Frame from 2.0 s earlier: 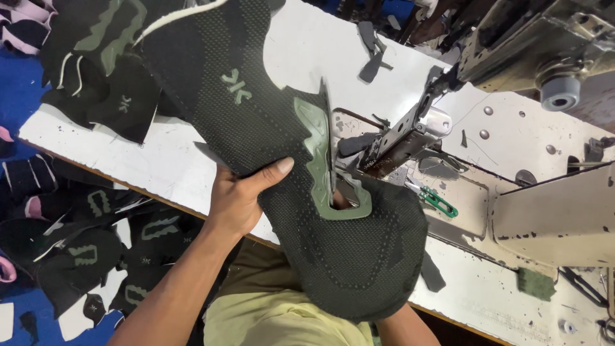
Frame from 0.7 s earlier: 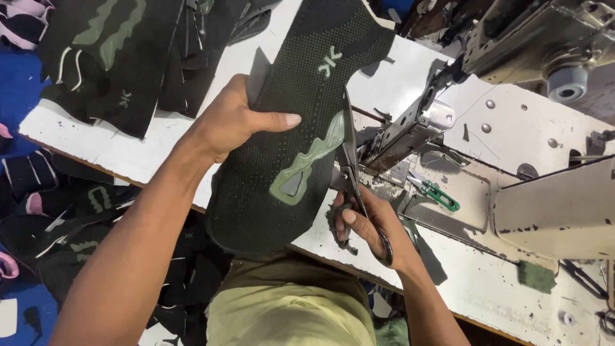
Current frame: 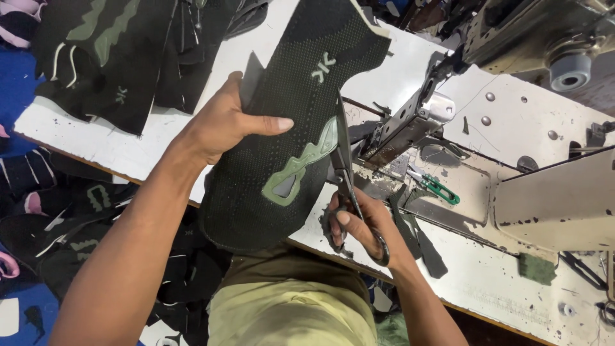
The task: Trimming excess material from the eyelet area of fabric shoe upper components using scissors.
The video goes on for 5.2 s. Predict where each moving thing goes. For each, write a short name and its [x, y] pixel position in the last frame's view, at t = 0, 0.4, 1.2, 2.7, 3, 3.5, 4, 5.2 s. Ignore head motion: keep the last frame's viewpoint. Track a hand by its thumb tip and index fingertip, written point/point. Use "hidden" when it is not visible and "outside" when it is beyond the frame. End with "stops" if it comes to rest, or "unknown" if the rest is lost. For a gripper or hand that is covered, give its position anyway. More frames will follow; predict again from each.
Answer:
large metal scissors: [347, 183] [343, 183] [334, 183] [363, 220] [359, 213] [347, 198] [350, 193] [343, 186]
dark knit shoe upper with green eyelet trim: [106, 43] [106, 43] [106, 43] [106, 43] [106, 43] [135, 23] outside [290, 36]
left hand: [286, 123]/[270, 85] [288, 124]/[288, 98] [281, 132]/[283, 121] [328, 16]/outside outside unknown
right hand: [338, 213]/[333, 210] [332, 212]/[330, 215] [332, 206]/[319, 211] [344, 251]/[346, 249] [340, 239]/[342, 241] [335, 214]/[332, 220] [338, 209]/[335, 213] [325, 200]/[330, 203]

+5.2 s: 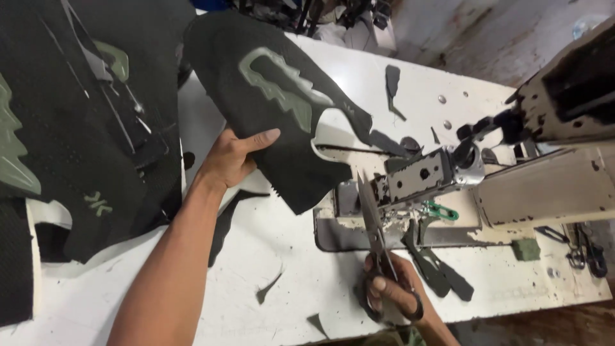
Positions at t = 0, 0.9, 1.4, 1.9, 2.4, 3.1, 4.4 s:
large metal scissors: [379, 250] [342, 193] [344, 203] [349, 203] [340, 205] [324, 165] [322, 154]
dark knit shoe upper with green eyelet trim: [274, 106] [265, 89] [273, 85] [271, 92] [268, 95] [271, 94] [282, 101]
left hand: [274, 132]/[277, 115] [282, 127]/[284, 109] [283, 132]/[288, 120] [282, 134]/[288, 118] [280, 131]/[287, 114] [266, 128]/[271, 101] [269, 122]/[278, 96]
right hand: [375, 278]/[367, 268] [322, 198]/[314, 200] [321, 194]/[311, 191] [330, 194]/[323, 190] [331, 206]/[309, 200] [326, 198]/[313, 190] [315, 179]/[310, 177]

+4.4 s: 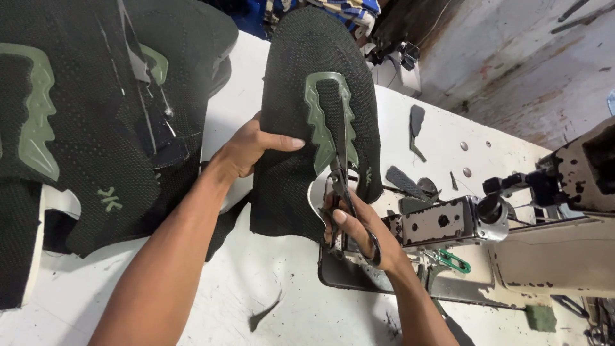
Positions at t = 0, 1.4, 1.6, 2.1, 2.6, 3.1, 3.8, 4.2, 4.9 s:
large metal scissors: [343, 187] [347, 187] [347, 187] [342, 163] [348, 140] [360, 133] [351, 128] [348, 136] [364, 126]
dark knit shoe upper with green eyelet trim: [312, 130] [336, 134] [330, 134] [326, 108] [343, 65] [356, 54] [342, 56] [341, 71] [345, 82]
left hand: [296, 148]/[307, 123] [309, 149]/[298, 115] [309, 148]/[307, 116] [303, 128]/[285, 103] [335, 88]/[316, 19] [348, 64]/outside [327, 61]/[323, 26] [327, 73]/[325, 51] [344, 77]/[340, 55]
right hand: [335, 213]/[325, 208] [332, 218]/[328, 208] [331, 214]/[328, 206] [323, 188]/[322, 182] [328, 160]/[323, 151] [335, 164]/[333, 140] [329, 165]/[327, 160] [326, 169]/[318, 160] [337, 173]/[334, 170]

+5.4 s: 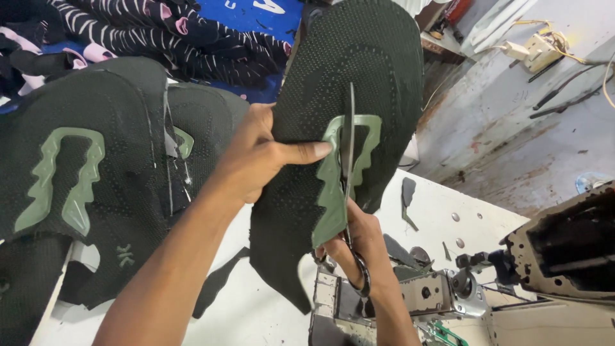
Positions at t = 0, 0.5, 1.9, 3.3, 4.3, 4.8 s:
large metal scissors: [348, 197] [349, 196] [356, 147] [340, 147] [300, 158] [315, 135]
dark knit shoe upper with green eyelet trim: [336, 154] [334, 158] [349, 190] [371, 180] [334, 179] [323, 152]
left hand: [326, 151]/[329, 136] [329, 156]/[326, 135] [337, 140]/[333, 113] [297, 131]/[293, 101] [246, 153]/[223, 124] [266, 139]/[242, 65]
right hand: [326, 235]/[318, 204] [332, 232]/[326, 201] [339, 221]/[334, 217] [311, 204]/[306, 212] [291, 221]/[289, 229] [303, 202]/[297, 213]

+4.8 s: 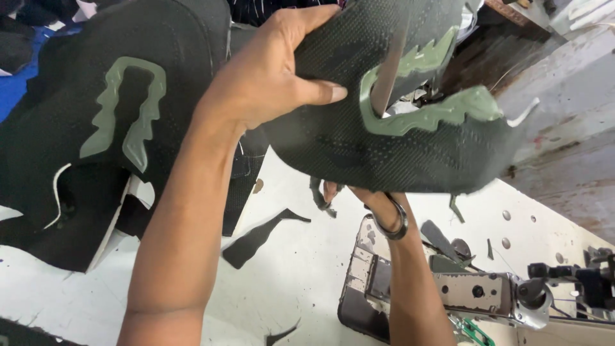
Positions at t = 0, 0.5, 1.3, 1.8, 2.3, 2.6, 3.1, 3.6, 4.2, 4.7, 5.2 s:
large metal scissors: [381, 104] [379, 96] [388, 81] [395, 77] [412, 63] [401, 76] [406, 89] [411, 98] [365, 143] [362, 207] [359, 265]
dark knit shoe upper with green eyelet trim: [399, 120] [358, 97] [362, 91] [378, 83] [398, 72] [391, 75] [391, 81] [398, 89] [375, 161] [377, 275] [371, 318]
left hand: [340, 94]/[336, 3] [344, 87]/[344, 28] [363, 79]/[346, 18] [369, 61]/[352, 17] [394, 52]/[385, 19] [383, 44]/[364, 6] [386, 56]/[381, 31] [399, 71]/[396, 43] [375, 157]/[368, 117] [377, 281]/[374, 244] [373, 319]/[364, 279]
right hand: [350, 172]/[342, 182] [349, 177]/[342, 179] [362, 160]/[363, 159] [363, 166]/[362, 173] [351, 155]/[347, 166] [369, 176]/[363, 186] [380, 193]/[373, 202] [365, 180]/[365, 171] [356, 224]/[352, 217] [361, 286]/[355, 270] [364, 343]/[358, 314]

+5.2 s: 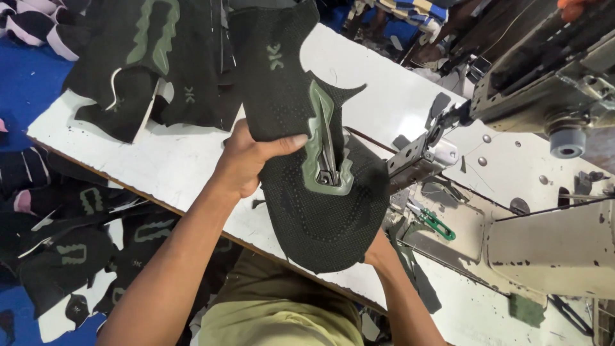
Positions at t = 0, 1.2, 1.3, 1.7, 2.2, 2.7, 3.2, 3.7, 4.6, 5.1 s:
large metal scissors: [327, 168] [327, 163] [325, 162] [335, 174] [356, 196] [351, 161] [363, 163] [361, 166] [369, 166] [349, 165]
dark knit shoe upper with green eyelet trim: [303, 149] [295, 151] [295, 150] [295, 145] [271, 62] [295, 50] [278, 22] [303, 104] [315, 125] [318, 116]
left hand: [300, 143]/[298, 123] [288, 143]/[284, 128] [286, 144]/[284, 126] [288, 134]/[284, 111] [280, 49]/[273, 15] [292, 48]/[297, 18] outside [319, 72]/[317, 54] [335, 97]/[331, 82] [324, 84]/[316, 66]
right hand: [331, 231]/[327, 211] [324, 217]/[323, 198] [322, 217]/[321, 197] [318, 210]/[318, 190] [346, 218]/[340, 212] [333, 194]/[331, 183] [344, 197]/[345, 183] [344, 199]/[347, 186] [351, 191]/[352, 192] [332, 182]/[329, 189]

